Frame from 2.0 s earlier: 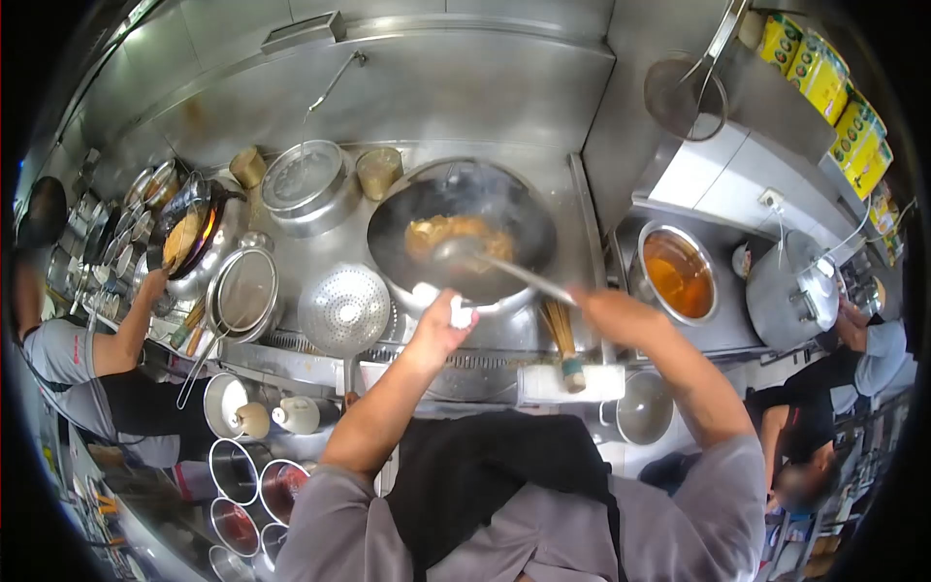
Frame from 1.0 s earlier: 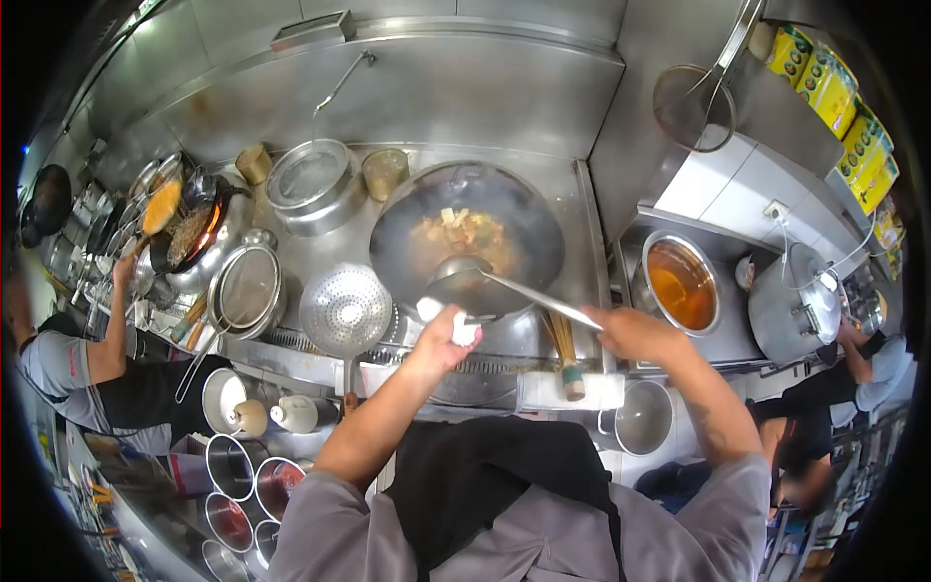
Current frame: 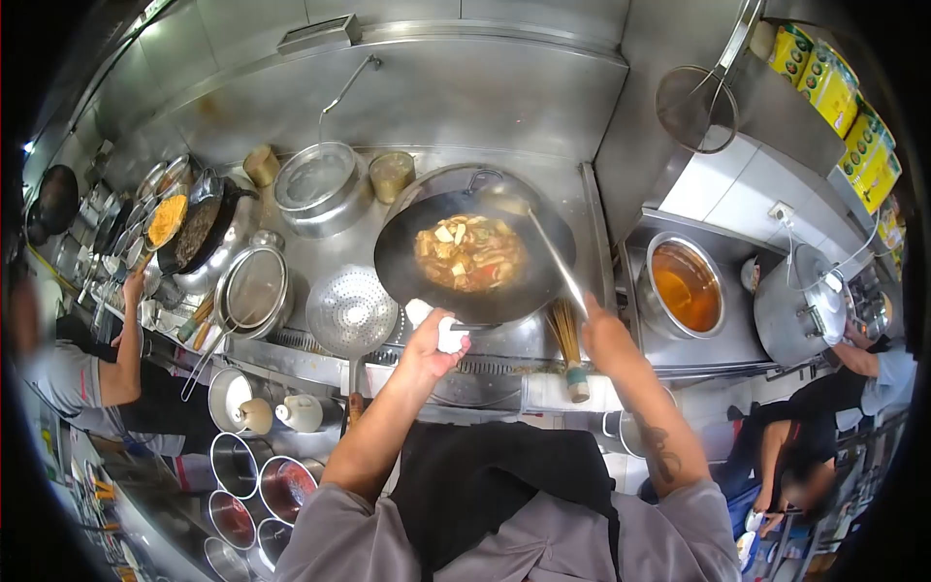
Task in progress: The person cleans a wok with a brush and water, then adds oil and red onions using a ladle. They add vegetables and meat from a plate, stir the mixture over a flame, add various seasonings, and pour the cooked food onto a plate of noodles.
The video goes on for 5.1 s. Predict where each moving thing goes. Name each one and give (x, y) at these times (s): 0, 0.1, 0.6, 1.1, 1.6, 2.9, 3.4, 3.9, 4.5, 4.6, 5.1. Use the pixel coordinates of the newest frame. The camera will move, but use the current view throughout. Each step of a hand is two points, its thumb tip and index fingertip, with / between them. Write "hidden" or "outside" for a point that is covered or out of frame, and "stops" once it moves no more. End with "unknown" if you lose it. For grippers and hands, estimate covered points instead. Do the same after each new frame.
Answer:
black wok: (474, 258) (474, 249) (482, 259) (476, 274) (468, 274) (608, 336) (719, 516) outside outside outside outside
metal ladle with wooden handle: (550, 247) (568, 237) (504, 301) (519, 322) (497, 330) (635, 434) (697, 581) outside outside outside outside
white cloth: (439, 329) (439, 324) (443, 341) (450, 363) (440, 370) (497, 423) (643, 519) (654, 556) outside outside outside
left hand: (450, 311)/(450, 314) (450, 308)/(450, 310) (457, 327)/(457, 329) (460, 348)/(459, 351) (456, 358)/(453, 361) (515, 423)/(517, 424) (648, 517)/(647, 520) (655, 563)/(649, 565) outside outside outside
right hand: (588, 327)/(590, 295) (592, 317)/(599, 284) (528, 332)/(522, 333) (540, 339)/(533, 342) (515, 356)/(506, 354) (634, 483)/(621, 460) outside outside outside outside outside

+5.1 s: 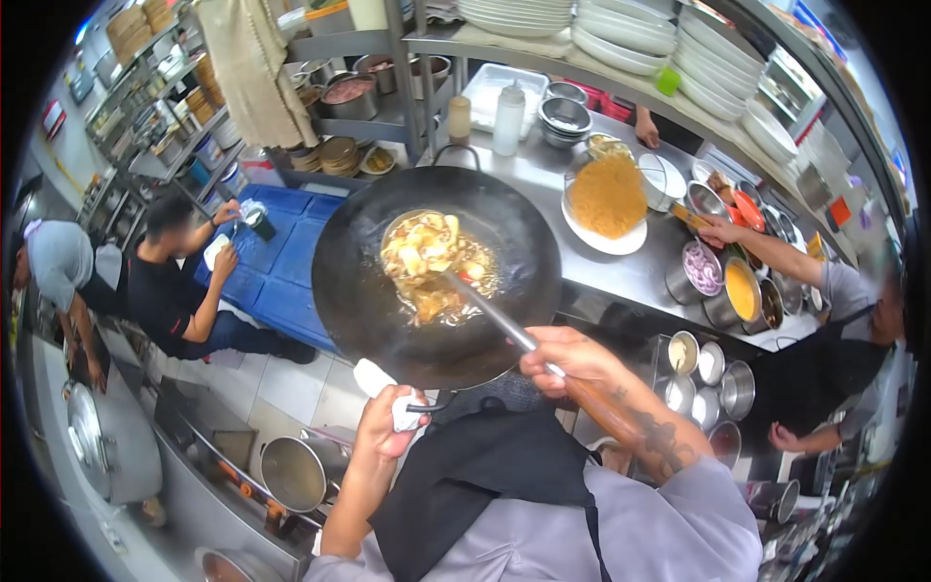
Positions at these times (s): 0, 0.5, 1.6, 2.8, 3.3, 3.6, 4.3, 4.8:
black wok: (436, 276) (459, 267) (494, 242) (470, 254) (490, 246) (490, 245) (389, 263) (321, 274)
metal ladle with wooden handle: (492, 311) (525, 296) (680, 244) (679, 228) (664, 256) (606, 245) (478, 269) (443, 261)
white cloth: (393, 397) (410, 383) (445, 357) (419, 371) (436, 351) (443, 349) (381, 367) (340, 376)
left hand: (401, 387)/(408, 391) (422, 373)/(427, 378) (454, 344)/(459, 345) (428, 359)/(434, 359) (445, 340)/(450, 344) (454, 337)/(459, 342) (389, 357)/(395, 359) (350, 366)/(351, 362)
right hand: (529, 360)/(511, 345) (566, 349)/(552, 334) (697, 284)/(692, 275) (679, 295)/(692, 265) (663, 294)/(660, 278) (628, 309)/(623, 283) (520, 328)/(515, 295) (478, 318)/(480, 291)

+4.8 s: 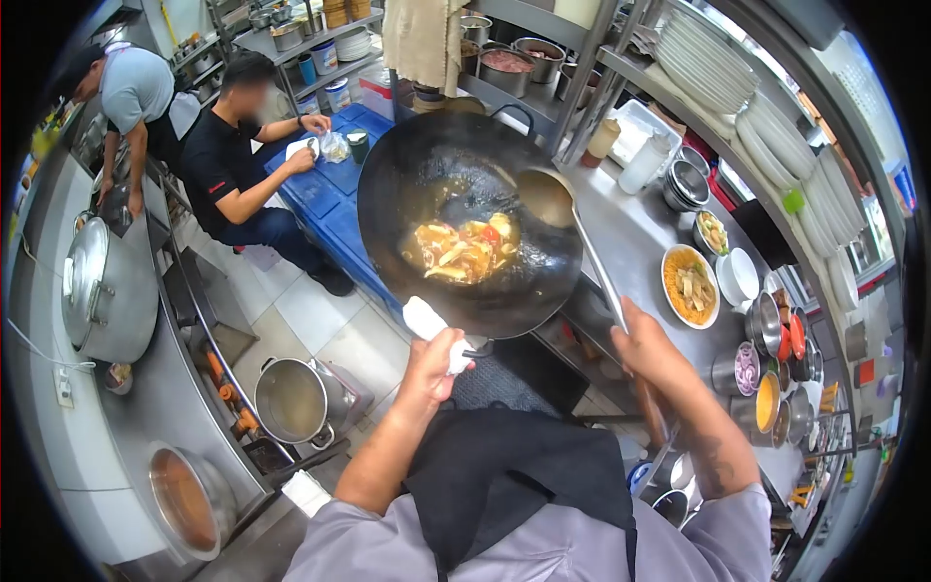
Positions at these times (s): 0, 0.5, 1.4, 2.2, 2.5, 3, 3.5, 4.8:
black wok: (470, 226) (482, 267) (610, 258) (614, 264) (621, 268) (625, 270) (573, 256) (494, 273)
metal ladle with wooden handle: (599, 271) (513, 337) (747, 329) (732, 339) (735, 347) (706, 321) (659, 305) (549, 330)
white cloth: (442, 335) (441, 360) (537, 337) (539, 346) (545, 344) (556, 340) (512, 343) (442, 364)
left hand: (459, 329)/(460, 326) (458, 354)/(458, 356) (550, 331)/(551, 334) (549, 336)/(551, 340) (556, 335)/(558, 340) (571, 334)/(573, 339) (528, 336)/(530, 342) (455, 358)/(459, 362)
right hand: (614, 335)/(617, 311) (564, 363)/(539, 362) (743, 366)/(740, 357) (716, 389)/(730, 370) (719, 378)/(727, 363) (704, 385)/(706, 358) (663, 379)/(672, 344) (595, 384)/(570, 370)

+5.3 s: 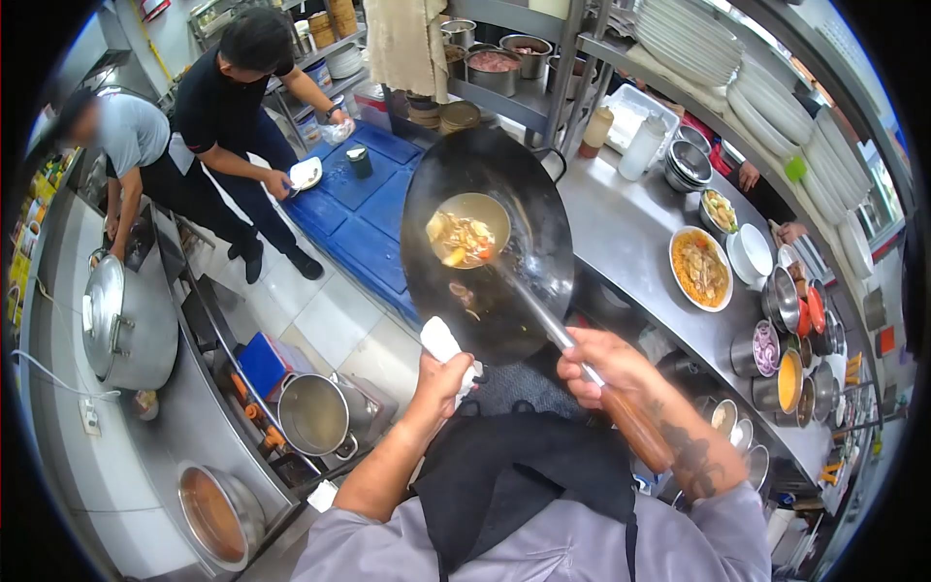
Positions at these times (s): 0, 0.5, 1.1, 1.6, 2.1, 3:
black wok: (487, 244) (472, 254) (444, 270) (494, 258) (516, 260) (567, 263)
metal ladle with wooden handle: (538, 313) (570, 315) (470, 332) (718, 307) (745, 312) (751, 324)
white cloth: (451, 354) (434, 357) (407, 370) (422, 372) (459, 378) (510, 380)
left hand: (469, 353)/(462, 345) (449, 352)/(450, 349) (424, 365)/(424, 367) (430, 354)/(433, 362) (462, 357)/(466, 361) (515, 359)/(518, 364)
right hand: (569, 354)/(560, 345) (604, 365)/(587, 349) (526, 366)/(499, 361) (715, 367)/(712, 336) (732, 360)/(743, 340) (743, 377)/(757, 351)

